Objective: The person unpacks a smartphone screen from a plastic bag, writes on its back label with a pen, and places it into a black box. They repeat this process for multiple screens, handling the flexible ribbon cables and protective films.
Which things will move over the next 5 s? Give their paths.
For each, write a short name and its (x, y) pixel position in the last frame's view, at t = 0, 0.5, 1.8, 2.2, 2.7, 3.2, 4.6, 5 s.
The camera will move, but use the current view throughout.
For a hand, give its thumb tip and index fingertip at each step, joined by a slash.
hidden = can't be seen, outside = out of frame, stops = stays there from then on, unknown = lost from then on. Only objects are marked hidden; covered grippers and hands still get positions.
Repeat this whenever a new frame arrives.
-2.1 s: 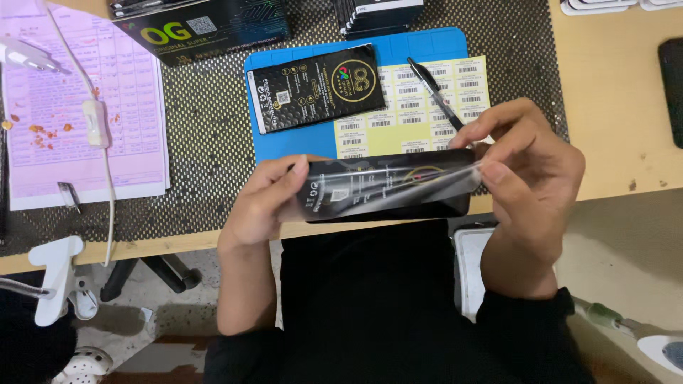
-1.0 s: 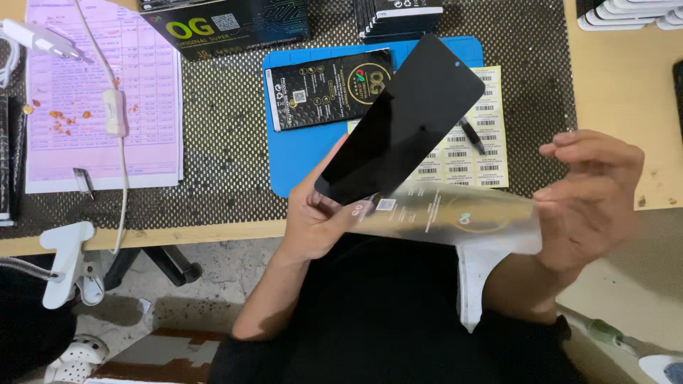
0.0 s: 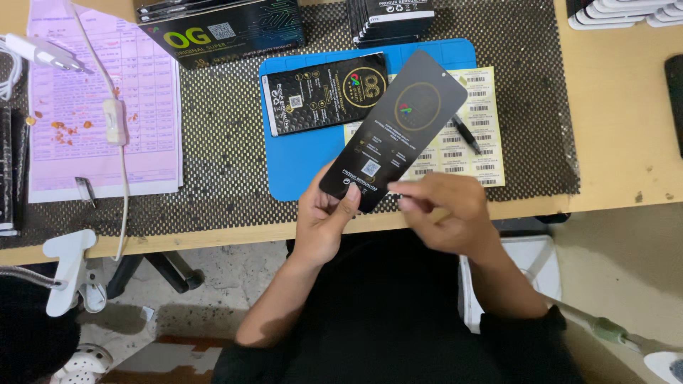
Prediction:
smartphone screen with ribbon cable and protective film: (393, 131) (395, 138) (435, 212) (340, 150) (342, 141) (349, 142) (375, 154) (354, 171)
white barcode sticker: hidden hidden hidden hidden hidden hidden (370, 170) (354, 181)
left hand: (355, 187)/(350, 153) (358, 198)/(354, 163) (392, 255)/(417, 212) (359, 208)/(347, 153) (358, 193)/(349, 144) (356, 190)/(347, 142) (374, 202)/(374, 167) (361, 197)/(354, 165)
right hand: (397, 197)/(391, 187) (401, 174)/(387, 165) (438, 206)/(447, 181) (419, 152)/(422, 147) (414, 154)/(419, 150) (410, 157)/(411, 147) (373, 175)/(370, 146) (362, 179)/(379, 137)

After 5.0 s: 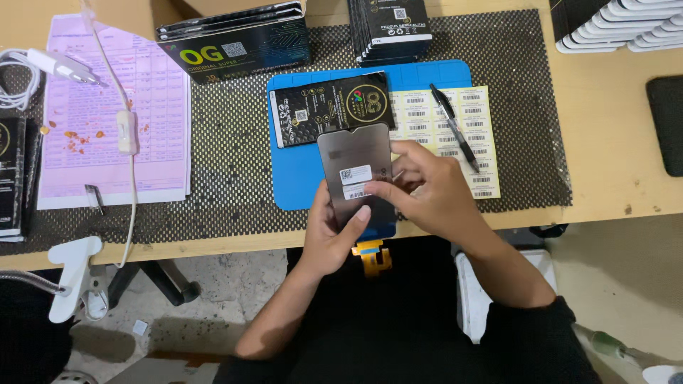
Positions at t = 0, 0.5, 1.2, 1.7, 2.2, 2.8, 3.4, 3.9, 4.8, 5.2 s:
smartphone screen with ribbon cable and protective film: (359, 181) (353, 181) (363, 181) (363, 176) (360, 176) (361, 175) (361, 177) (361, 177) (318, 180) (335, 187)
black pen: (455, 128) (455, 128) (497, 207) (446, 203) (439, 204) (440, 206) (444, 207) (443, 209) (439, 154) (439, 154)
white barcode sticker: (359, 191) (356, 189) (366, 183) (369, 184) (368, 186) (368, 185) (369, 187) (368, 186) (313, 185) (336, 193)
left hand: (365, 206)/(358, 176) (341, 182)/(347, 156) (335, 187)/(344, 156) (365, 191)/(363, 169) (363, 193)/(360, 169) (363, 194)/(357, 166) (364, 195)/(359, 168) (364, 194)/(358, 165) (303, 199)/(279, 170) (322, 228)/(305, 183)
right hand: (367, 189)/(383, 150) (461, 143)/(482, 127) (428, 189)/(455, 194) (395, 172)/(414, 206) (394, 168)/(413, 202) (396, 168)/(411, 203) (398, 169)/(407, 200) (404, 171)/(421, 203) (406, 229)/(395, 186) (390, 224)/(386, 186)

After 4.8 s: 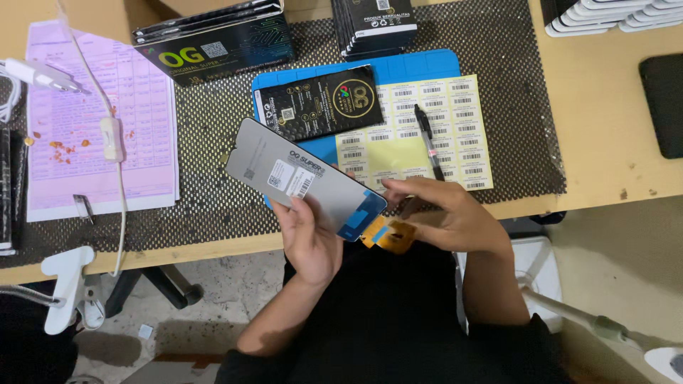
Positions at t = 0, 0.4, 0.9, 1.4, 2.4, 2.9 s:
smartphone screen with ribbon cable and protective film: (305, 179) (324, 185) (337, 186) (476, 79) (461, 36) (451, 47)
black OG plastic bag: (319, 105) (319, 105) (319, 105) (324, 99) (317, 86) (322, 84)
white barcode sticker: (301, 185) (325, 192) hidden hidden hidden hidden
left hand: (291, 199)/(266, 170) (311, 228)/(293, 183) (350, 211)/(316, 180) (356, 129)/(338, 69) (349, 121)/(321, 45) (357, 123)/(327, 34)
right hand: (397, 226)/(384, 182) (381, 221)/(376, 182) (394, 197)/(392, 193) (541, 58)/(534, 78) (522, 8)/(511, 29) (513, 17)/(507, 36)

